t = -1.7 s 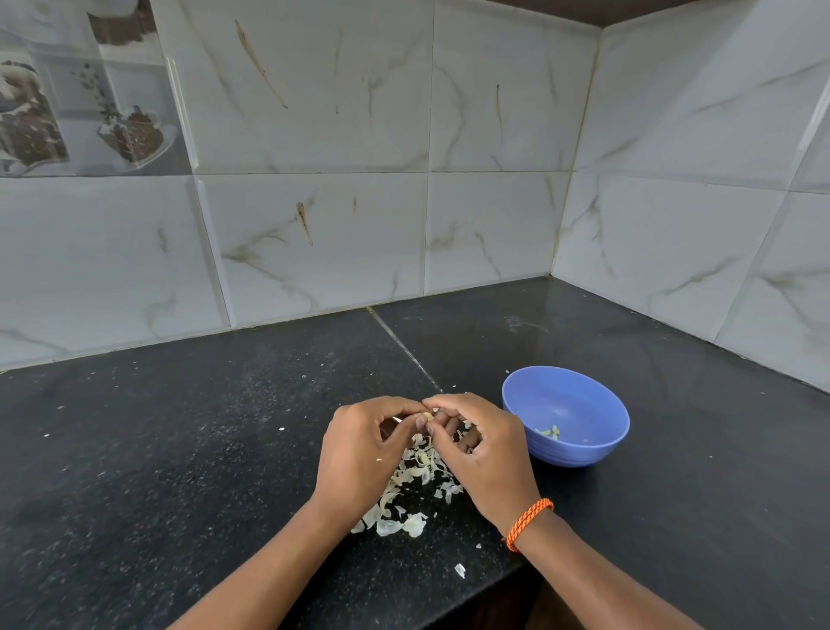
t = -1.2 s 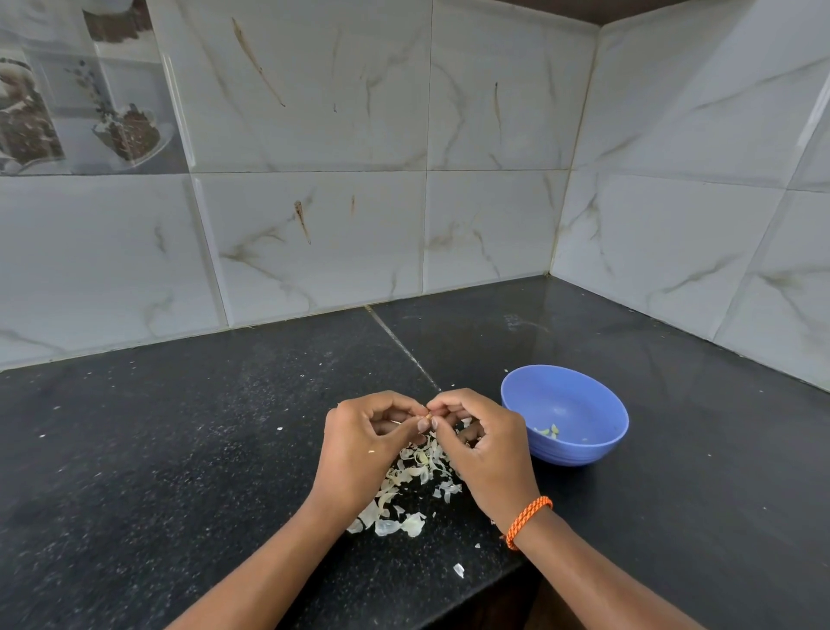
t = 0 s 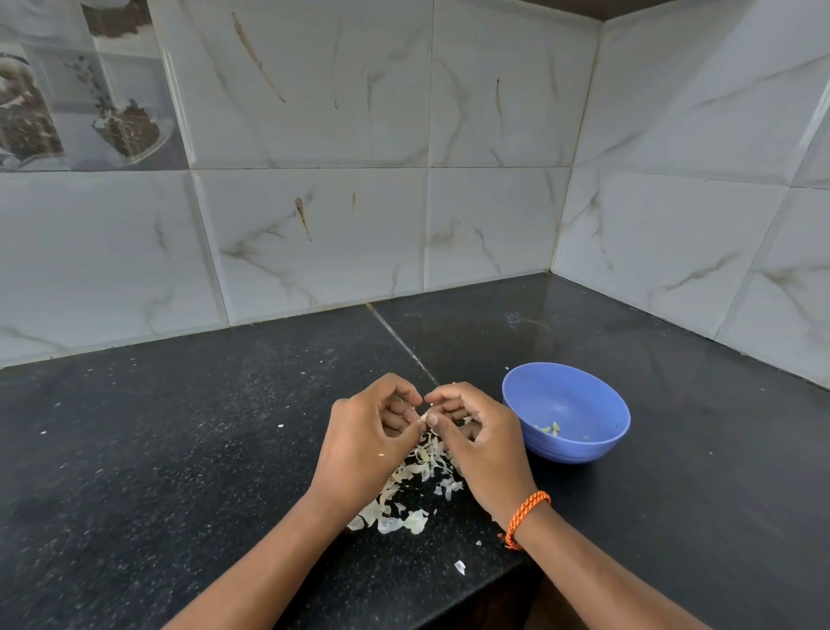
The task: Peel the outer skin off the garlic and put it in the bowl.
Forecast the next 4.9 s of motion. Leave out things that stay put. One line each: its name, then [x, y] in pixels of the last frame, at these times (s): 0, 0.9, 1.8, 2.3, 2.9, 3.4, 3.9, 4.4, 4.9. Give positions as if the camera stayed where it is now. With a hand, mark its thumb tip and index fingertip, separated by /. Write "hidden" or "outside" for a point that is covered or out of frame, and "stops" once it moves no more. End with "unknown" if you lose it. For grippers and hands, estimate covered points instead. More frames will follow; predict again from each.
small garlic clove: [428, 413] [423, 417] [414, 419] [384, 411] [406, 409] [425, 407] stops
left hand: [426, 419]/[421, 406] [414, 414]/[420, 417] [402, 410]/[400, 421] [377, 396]/[358, 411] [369, 389]/[364, 406] [423, 423]/[420, 415] [416, 416]/[418, 416] [411, 407]/[421, 410] [417, 410]/[423, 410]
right hand: [431, 413]/[429, 402] [427, 419]/[426, 416] [422, 426]/[421, 421] [396, 412]/[391, 417] [395, 395]/[385, 399] [437, 401]/[425, 404] [432, 409]/[426, 413] [429, 403]/[426, 419] [436, 412]/[430, 412]

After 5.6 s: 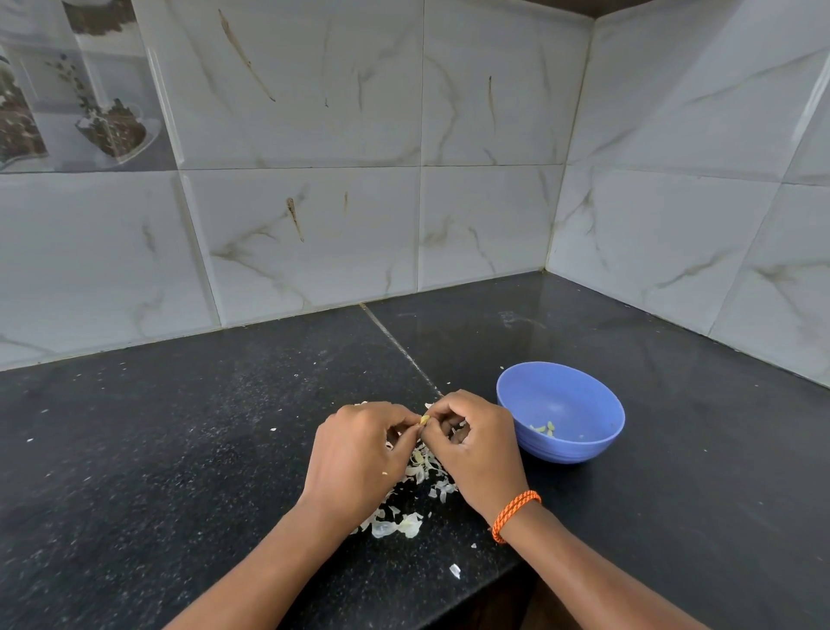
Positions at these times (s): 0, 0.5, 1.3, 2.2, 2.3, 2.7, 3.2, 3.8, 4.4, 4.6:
small garlic clove: [424, 420] [418, 412] [408, 400] [406, 396] [405, 393] [411, 400] [417, 408] stops
left hand: [417, 425]/[424, 420] [418, 429]/[432, 431] [398, 402]/[406, 406] [400, 396]/[408, 405] [398, 394]/[404, 405] [403, 395]/[408, 410] [411, 402]/[417, 410] [405, 407]/[410, 414] [408, 404]/[416, 416] [404, 400]/[410, 407]
right hand: [428, 422]/[428, 426] [433, 427]/[438, 435] [431, 410]/[414, 403] [437, 396]/[424, 405] [437, 396]/[422, 409] [426, 410]/[425, 410] [419, 408]/[419, 404] [415, 416]/[414, 409] [428, 407]/[421, 404] [430, 406]/[423, 405]

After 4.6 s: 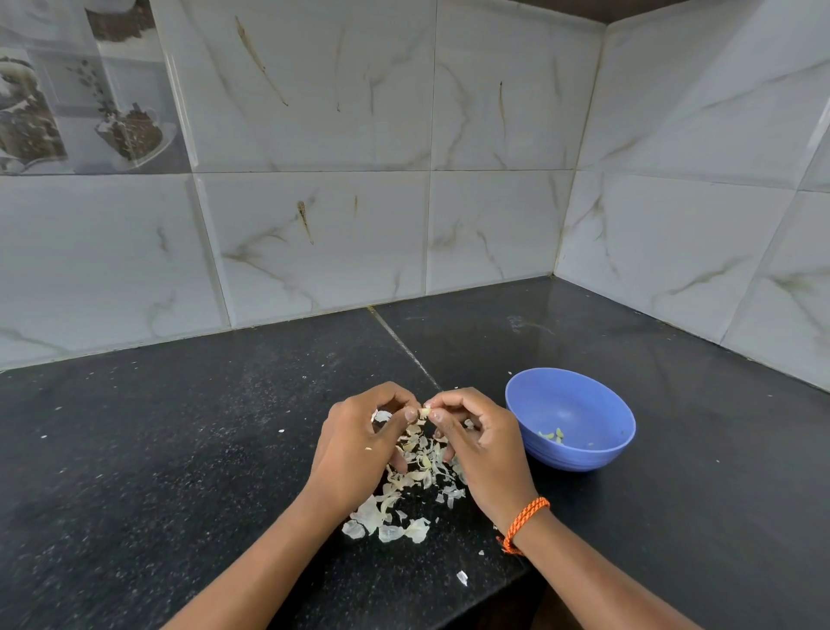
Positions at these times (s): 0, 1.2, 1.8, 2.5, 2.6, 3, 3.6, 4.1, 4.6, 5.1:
left hand: [412, 404]/[419, 411] [411, 409]/[405, 397] [410, 411]/[400, 407] [401, 411]/[407, 391] [398, 410]/[407, 390] [395, 405]/[414, 398] [431, 418]/[429, 421] [417, 408]/[424, 417] [418, 404]/[423, 414] [424, 412]/[422, 410]
right hand: [439, 410]/[432, 409] [422, 419]/[419, 408] [425, 422]/[422, 413] [431, 424]/[421, 413] [437, 422]/[427, 413] [438, 416]/[428, 413] [425, 419]/[435, 414] [425, 416]/[427, 405] [440, 410]/[430, 398] [431, 415]/[422, 395]

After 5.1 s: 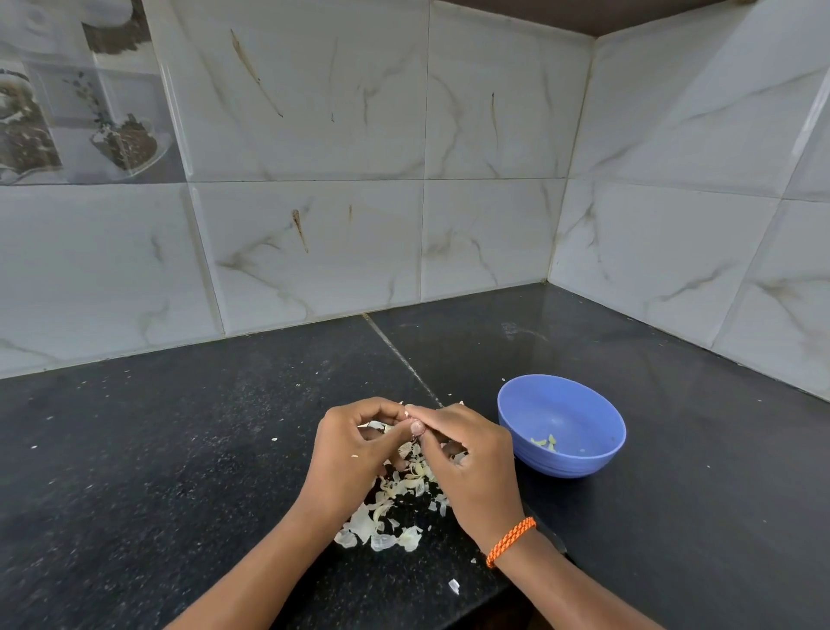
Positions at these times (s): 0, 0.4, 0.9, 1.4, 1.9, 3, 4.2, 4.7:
small garlic clove: [416, 419] [416, 424] [418, 415] [506, 378] hidden hidden hidden hidden
small garlic clove: hidden hidden hidden hidden hidden hidden [400, 431] [391, 416]
left hand: [416, 420]/[415, 417] [394, 411]/[408, 400] [410, 414]/[416, 420] [390, 396]/[406, 393] [359, 397]/[376, 404] [319, 389]/[336, 395] [403, 434]/[397, 433] [388, 411]/[389, 411]
right hand: [423, 423]/[414, 403] [423, 425]/[416, 414] [427, 415]/[421, 412] [514, 368]/[504, 381] [558, 402]/[541, 408] [366, 470]/[347, 464] [398, 427]/[405, 415] [391, 414]/[393, 414]

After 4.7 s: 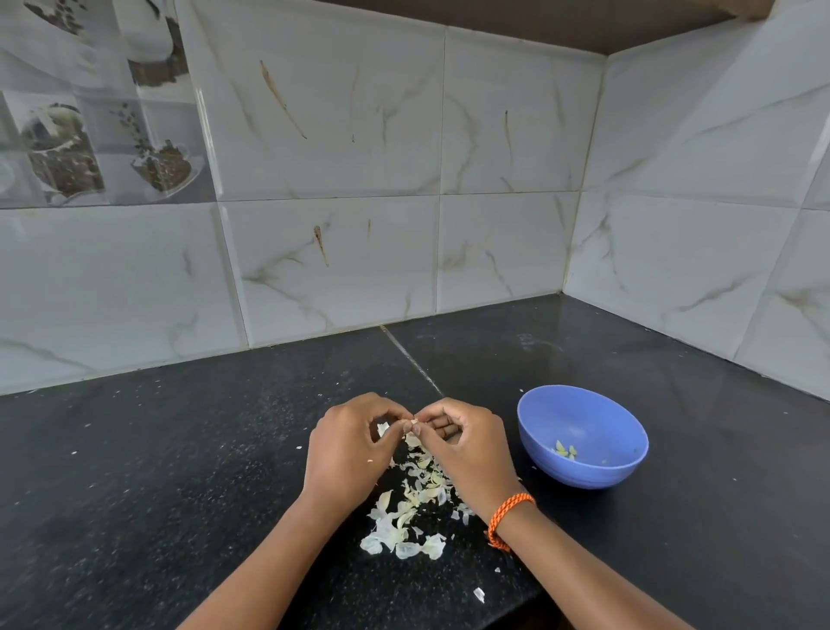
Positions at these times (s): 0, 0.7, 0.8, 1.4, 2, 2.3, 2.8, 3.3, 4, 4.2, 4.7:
small garlic clove: [412, 425] [411, 416] [411, 414] [409, 418] [435, 434] [432, 437] [435, 435] [447, 426] [440, 436] [436, 431] [436, 439]
left hand: [410, 420]/[411, 420] [371, 413]/[381, 413] [370, 410]/[379, 408] [397, 430]/[406, 423] [429, 436]/[425, 438] [429, 441]/[425, 444] [426, 441]/[424, 440] [420, 432]/[418, 429] [445, 440]/[437, 441] [433, 435]/[430, 441] [431, 442]/[430, 451]
right hand: [413, 423]/[414, 423] [404, 422]/[400, 429] [413, 401]/[409, 407] [414, 411]/[412, 417] [442, 436]/[436, 424] [439, 442]/[430, 429] [444, 438]/[439, 433] [450, 429]/[446, 420] [450, 431]/[442, 425] [451, 429]/[443, 425] [446, 434]/[438, 435]

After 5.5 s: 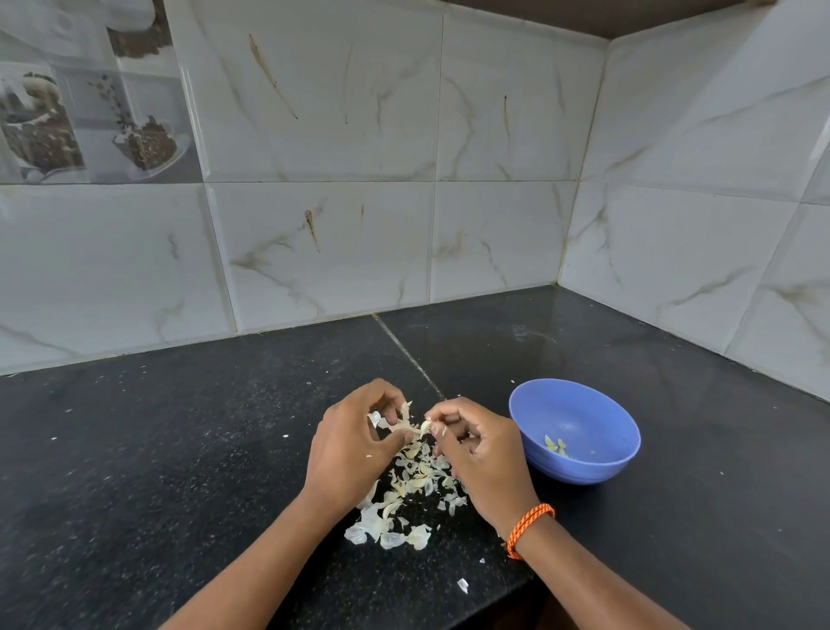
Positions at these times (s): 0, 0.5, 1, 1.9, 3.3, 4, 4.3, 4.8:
left hand: [413, 429]/[403, 417] [414, 431]/[400, 431] [406, 420]/[414, 410] [406, 428]/[414, 431] [425, 425]/[421, 427] [408, 418]/[421, 423] [426, 426]/[426, 420] [425, 424]/[422, 435]

